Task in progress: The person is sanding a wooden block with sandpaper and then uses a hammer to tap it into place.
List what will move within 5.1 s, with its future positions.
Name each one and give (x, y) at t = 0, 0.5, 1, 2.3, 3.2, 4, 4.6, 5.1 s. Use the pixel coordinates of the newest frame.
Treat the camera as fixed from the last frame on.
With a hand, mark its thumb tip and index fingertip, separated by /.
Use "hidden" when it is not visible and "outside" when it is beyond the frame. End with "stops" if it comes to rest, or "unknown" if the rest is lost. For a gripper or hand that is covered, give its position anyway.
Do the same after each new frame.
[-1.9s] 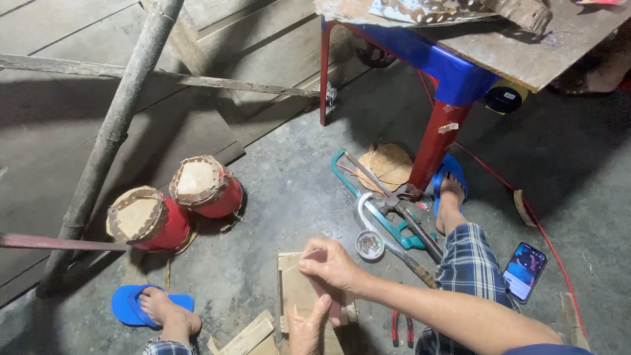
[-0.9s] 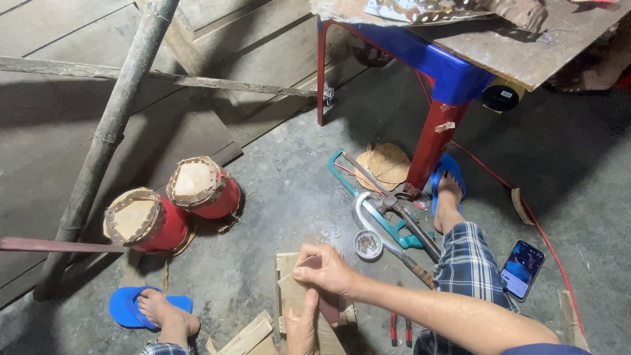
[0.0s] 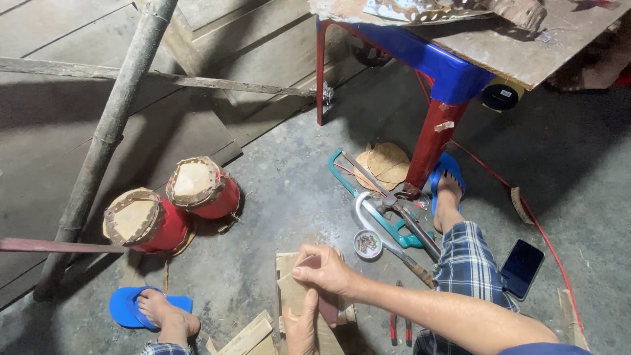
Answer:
light wooden slat: (314, 319) (307, 320) (309, 292) (310, 299) (309, 297) (311, 299) (309, 299) (316, 302)
folded maroon sandpaper: (321, 291) (313, 285) (320, 257) (318, 263) (316, 260) (317, 262) (316, 266) (319, 256)
left hand: (313, 289)/(302, 271) (306, 286)/(308, 278) (309, 291)/(310, 277) (308, 298)/(291, 284) (309, 296)/(301, 276) (310, 297)/(305, 277) (309, 297)/(307, 279) (315, 301)/(299, 281)
right hand: (291, 273)/(301, 273) (289, 279)/(295, 278) (300, 242)/(302, 240) (295, 255)/(299, 256) (295, 251)/(300, 254) (295, 254)/(302, 257) (295, 257)/(306, 260) (297, 247)/(303, 249)

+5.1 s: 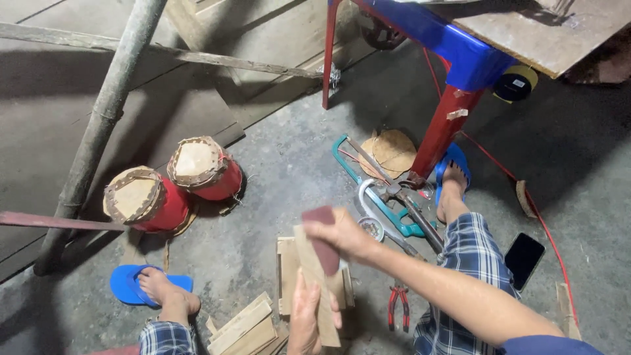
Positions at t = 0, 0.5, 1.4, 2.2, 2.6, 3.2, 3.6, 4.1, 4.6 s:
folded maroon sandpaper: (322, 240) (321, 239) (322, 238) (320, 240) (321, 237) (318, 236) (321, 241) (332, 207) (325, 236)
left hand: (316, 285)/(300, 264) (315, 283)/(302, 262) (318, 279)/(316, 260) (319, 283)/(302, 260) (329, 290)/(295, 264) (323, 288)/(296, 265) (323, 286)/(297, 261) (326, 288)/(296, 261) (320, 286)/(291, 261)
right hand: (301, 230)/(306, 233) (302, 227)/(307, 230) (303, 224)/(319, 229) (302, 227)/(313, 230) (303, 225)/(318, 228) (300, 223)/(308, 228) (300, 230)/(309, 233) (316, 189)/(331, 196) (306, 226)/(321, 226)

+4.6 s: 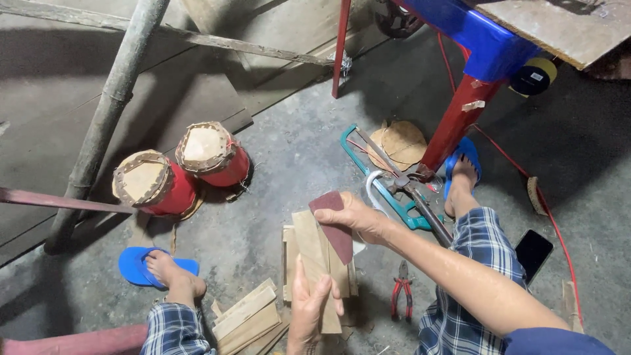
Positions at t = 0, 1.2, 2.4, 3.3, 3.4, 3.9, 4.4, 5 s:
folded maroon sandpaper: (333, 226) (334, 222) (332, 220) (331, 231) (333, 213) (333, 212) (332, 215) (331, 232)
left hand: (327, 276)/(298, 250) (312, 274)/(329, 260) (306, 273)/(331, 283) (303, 269)/(330, 285) (308, 271)/(331, 275) (309, 271)/(333, 276) (309, 269)/(332, 286) (305, 268)/(330, 285)
right hand: (315, 216)/(329, 216) (317, 210)/(331, 213) (313, 210)/(317, 207) (311, 227)/(318, 225) (315, 201)/(320, 201) (315, 199)/(319, 199) (313, 203)/(322, 206) (310, 226)/(319, 226)

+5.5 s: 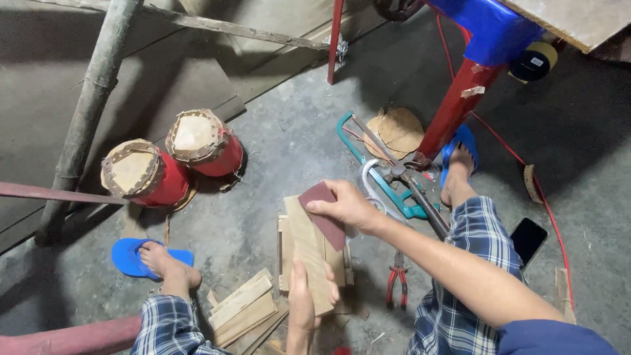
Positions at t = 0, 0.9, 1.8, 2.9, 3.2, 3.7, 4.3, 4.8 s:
light wooden slat: (309, 254) (316, 256) (311, 253) (297, 240) (298, 236) (301, 231) stops
folded maroon sandpaper: (323, 214) (319, 229) (335, 185) (304, 196) stops
left hand: (296, 258)/(323, 266) (302, 259)/(330, 268) (291, 255)/(333, 274) (281, 244)/(319, 255) (281, 239)/(321, 253) (283, 233)/(325, 251) stops
right hand: (308, 205)/(314, 203) (303, 217)/(298, 206) (324, 168)/(329, 172) (293, 181)/(297, 186) (293, 177)/(295, 182) (296, 175)/(296, 179) (299, 177)/(300, 183) (298, 179)/(299, 184)

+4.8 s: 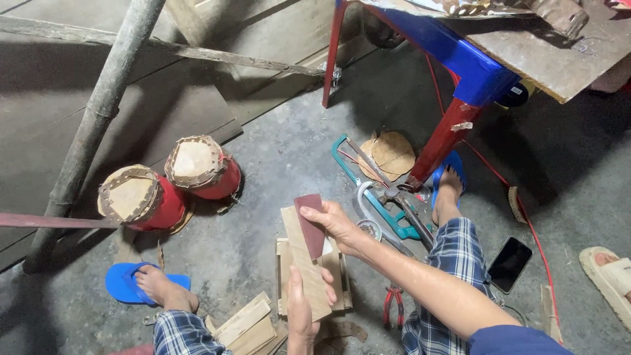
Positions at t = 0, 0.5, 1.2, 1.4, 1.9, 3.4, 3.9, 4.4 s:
light wooden slat: (306, 262) (302, 266) (301, 275) (304, 264) (301, 274) (303, 277) (308, 273) (308, 275)
folded maroon sandpaper: (311, 225) (304, 241) (302, 250) (309, 236) (302, 246) (303, 247) (314, 233) (315, 232)
left hand: (291, 265)/(330, 279) (304, 264)/(322, 259) (312, 266)/(318, 261) (312, 265)/(315, 259) (320, 269)/(322, 268) (321, 270)/(320, 258) (308, 271)/(318, 268) (307, 270)/(317, 260)
right hand: (301, 211)/(301, 214) (292, 231)/(290, 226) (292, 248)/(288, 242) (297, 231)/(295, 224) (290, 245)/(288, 243) (292, 247)/(292, 250) (305, 223)/(300, 215) (306, 225)/(299, 215)

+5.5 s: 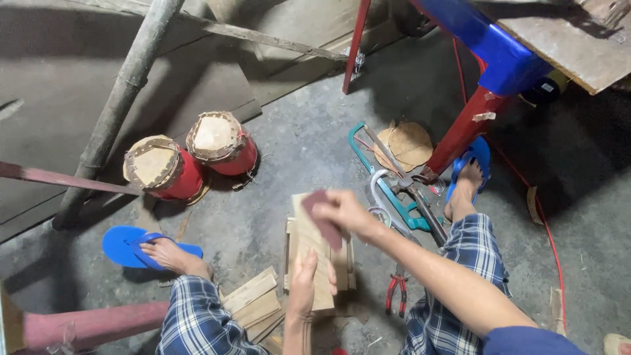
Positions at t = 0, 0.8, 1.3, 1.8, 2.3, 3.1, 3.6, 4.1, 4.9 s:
light wooden slat: (314, 251) (314, 255) (311, 255) (312, 253) (314, 255) (317, 260) (319, 259) (298, 248) (280, 205)
folded maroon sandpaper: (323, 218) (323, 219) (320, 225) (320, 227) (320, 225) (323, 216) (347, 176) (349, 195) (341, 172)
left hand: (314, 247)/(324, 243) (316, 251)/(326, 253) (313, 253)/(327, 257) (314, 253)/(326, 260) (316, 251)/(331, 254) (319, 256)/(331, 257) (312, 258)/(332, 267) (303, 259)/(306, 240) (296, 211)/(280, 181)
right hand: (315, 211)/(310, 208) (314, 211)/(307, 204) (310, 219)/(308, 220) (312, 219)/(308, 216) (310, 218)/(309, 221) (314, 208)/(311, 207) (343, 161)/(337, 163) (343, 183)/(339, 182) (331, 169)/(328, 160)

